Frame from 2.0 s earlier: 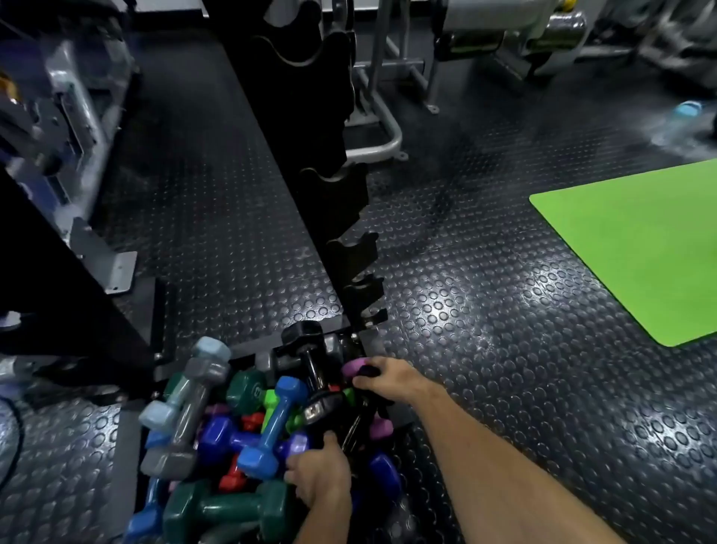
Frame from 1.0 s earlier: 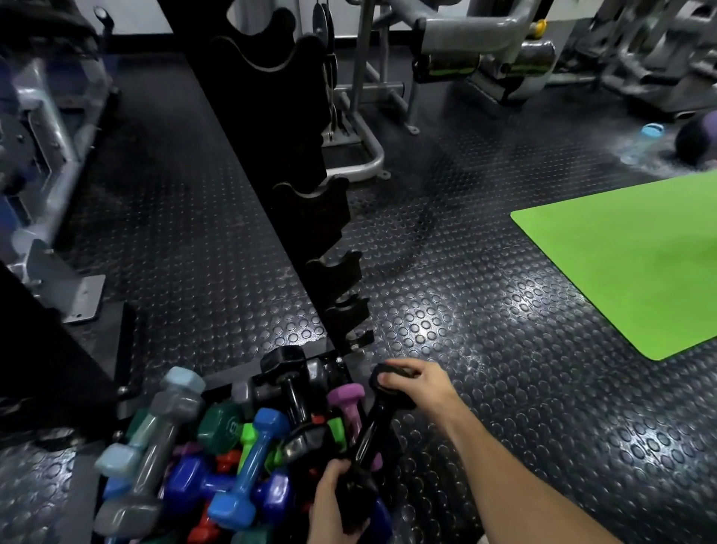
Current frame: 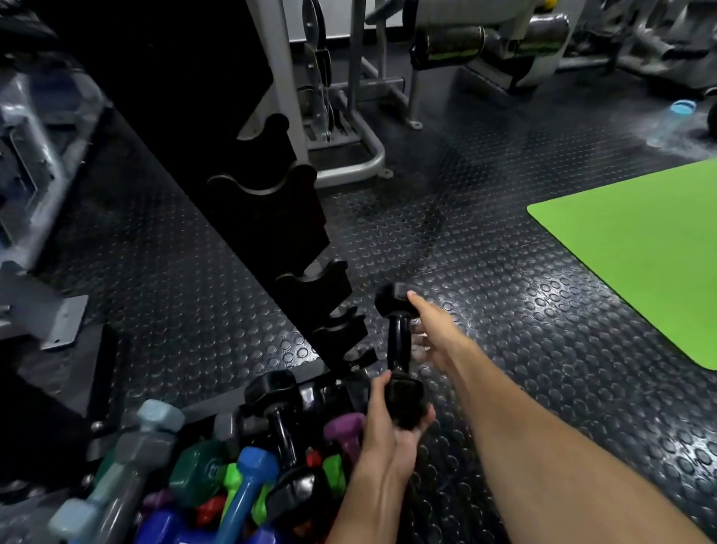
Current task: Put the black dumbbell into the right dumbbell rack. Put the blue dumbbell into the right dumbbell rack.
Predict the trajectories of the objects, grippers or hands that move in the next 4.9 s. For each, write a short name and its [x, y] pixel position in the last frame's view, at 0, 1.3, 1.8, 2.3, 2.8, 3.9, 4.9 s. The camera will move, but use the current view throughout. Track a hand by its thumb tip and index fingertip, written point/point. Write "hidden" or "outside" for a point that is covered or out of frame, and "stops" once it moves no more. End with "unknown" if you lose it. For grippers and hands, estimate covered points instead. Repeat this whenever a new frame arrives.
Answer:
black dumbbell: [400, 350] [359, 344] [352, 352] [352, 373] stops
dark blue dumbbell: outside outside outside outside outside outside [392, 428]
left hand: [395, 371]/[410, 380] [343, 358]/[362, 367] [357, 376]/[365, 388] [336, 496]/[346, 489] outside [406, 535]/[403, 495] [361, 458]/[379, 451]
right hand: [407, 295]/[404, 312] [367, 279]/[350, 305] [361, 299]/[350, 325] [361, 408]/[377, 393] outside/[391, 539] [381, 514]/[375, 437] [384, 383]/[409, 340]

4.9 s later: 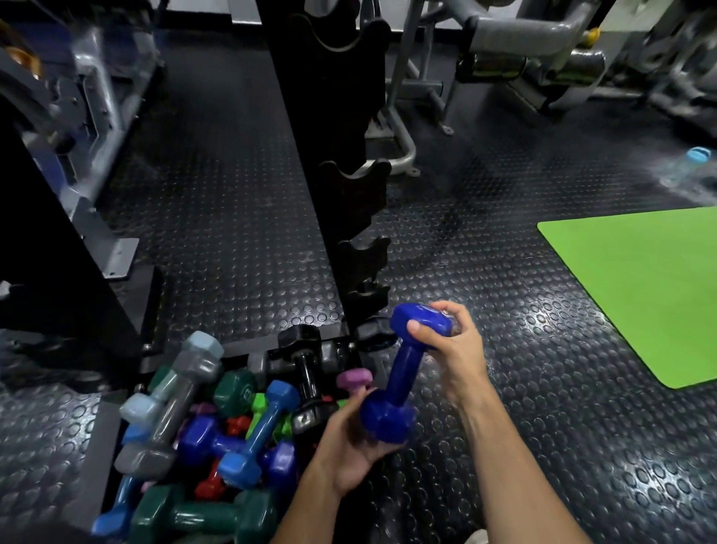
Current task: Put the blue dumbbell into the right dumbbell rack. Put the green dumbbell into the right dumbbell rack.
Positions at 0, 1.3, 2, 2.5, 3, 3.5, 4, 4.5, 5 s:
dark blue dumbbell: [404, 371] [396, 258] [376, 261] [370, 273] [361, 291] stops
dark green dumbbell: [204, 517] [204, 517] [204, 517] [204, 517] [204, 517] [204, 517] [206, 522] [280, 503] [378, 375]
left hand: [376, 392]/[388, 392] [395, 285]/[403, 288] [376, 283]/[383, 286] [369, 289]/[382, 296] [258, 384]/[260, 378] [229, 436]/[221, 435] [216, 519]/[215, 495] [291, 527]/[282, 525] [406, 364]/[396, 372]
right hand: [408, 332]/[428, 308] [427, 207]/[398, 221] [407, 201]/[378, 223] [400, 225]/[371, 250] [391, 337]/[392, 338] [246, 438]/[248, 445] [237, 509]/[261, 496] [298, 455]/[329, 453] [384, 319]/[390, 315]

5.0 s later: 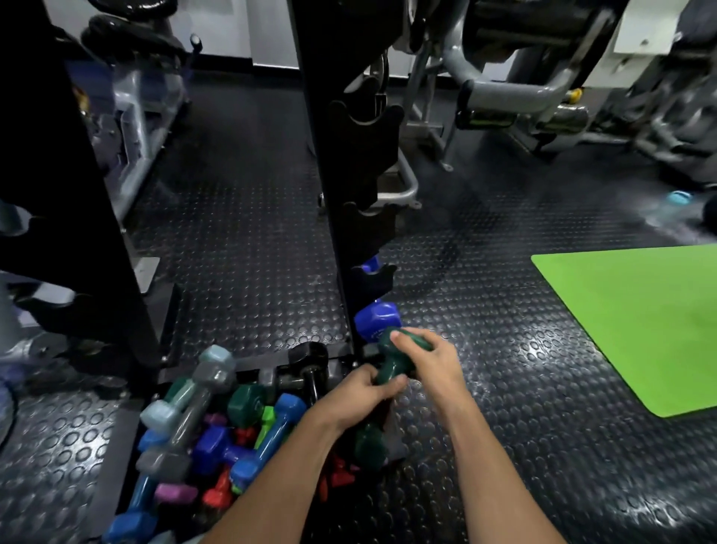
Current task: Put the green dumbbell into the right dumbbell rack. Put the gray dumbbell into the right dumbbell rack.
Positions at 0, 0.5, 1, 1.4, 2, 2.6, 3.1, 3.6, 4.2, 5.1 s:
dark green dumbbell: [384, 387] [418, 326] [412, 272] [407, 254] [395, 241] [376, 257] [379, 270] stops
gray dumbbell: [189, 418] [189, 418] [189, 418] [189, 418] [189, 418] [189, 418] [189, 418] [189, 418] [186, 421] [264, 376]
left hand: [409, 377]/[400, 385] [391, 348]/[404, 361] [408, 307]/[410, 312] [413, 280]/[408, 291] [404, 254]/[397, 265] [374, 262]/[389, 270] [351, 304]/[356, 327] [208, 411]/[212, 414] [200, 446]/[177, 457] [251, 412]/[251, 408]
right hand: [390, 337]/[395, 334] [431, 267]/[439, 265] [430, 218]/[427, 213] [423, 207]/[411, 209] [416, 209]/[392, 229] [399, 208]/[378, 232] [415, 277]/[408, 277] [268, 377]/[264, 381] [198, 404]/[189, 410] [268, 369]/[316, 343]

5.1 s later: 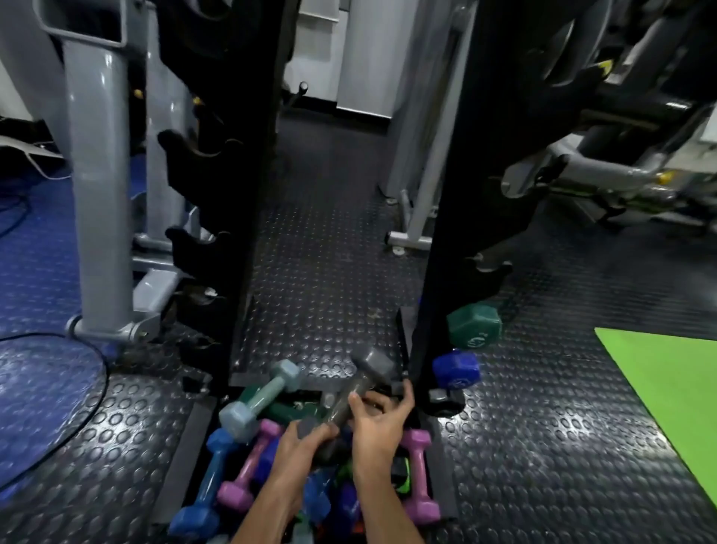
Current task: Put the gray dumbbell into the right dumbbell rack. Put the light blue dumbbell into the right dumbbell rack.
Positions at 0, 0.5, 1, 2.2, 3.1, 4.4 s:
gray dumbbell: [347, 400] [439, 384] [544, 295] [502, 259] [494, 266] [496, 269]
left hand: [339, 434]/[333, 429] [431, 439]/[415, 409] [550, 354]/[527, 337] [525, 242]/[508, 257] [506, 250]/[502, 280] [263, 398]/[234, 424]
right hand: [352, 394]/[398, 379] [467, 363]/[524, 337] [565, 261]/[608, 231] [522, 239]/[512, 203] [508, 247]/[497, 247] [292, 404]/[292, 399]

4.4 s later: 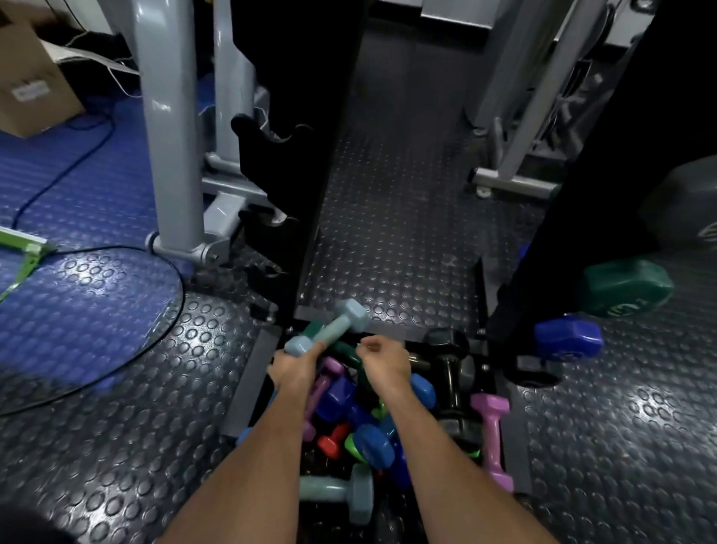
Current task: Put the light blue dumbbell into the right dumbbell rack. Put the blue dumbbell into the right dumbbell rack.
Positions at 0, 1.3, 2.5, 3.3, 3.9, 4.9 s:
pale light blue dumbbell: [328, 333] [637, 353] outside outside outside outside
left hand: [328, 336]/[297, 356] [557, 404]/[527, 362] outside outside outside [394, 415]/[376, 415]
right hand: [358, 347]/[359, 342] [599, 342]/outside outside outside outside [488, 411]/[486, 399]

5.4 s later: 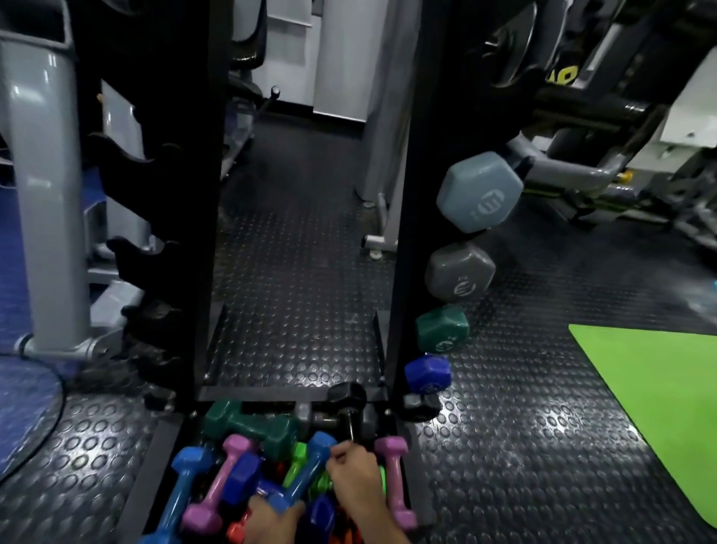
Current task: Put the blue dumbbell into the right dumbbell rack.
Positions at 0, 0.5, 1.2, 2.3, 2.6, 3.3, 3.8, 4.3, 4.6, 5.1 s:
medium blue dumbbell: [300, 479] [304, 458] [310, 459] [383, 392] [478, 328] [575, 70] [554, 45] [535, 43] stops
left hand: [305, 505]/[268, 517] [305, 465]/[287, 494] [309, 470]/[287, 491] [352, 418]/[352, 404] [432, 363]/[421, 345] [648, 19]/[560, 115] outside/[544, 61] outside/[535, 45] outside/[554, 28] outside/[550, 38]
right hand: [332, 462]/[328, 464] [301, 463]/[310, 455] [304, 455]/[322, 457] [388, 387]/[432, 358] [490, 318]/[558, 285] [583, 40]/[596, 27] [543, 22]/[523, 19] [515, 15]/[493, 7] [490, 15]/[500, 25] outside/[508, 16]

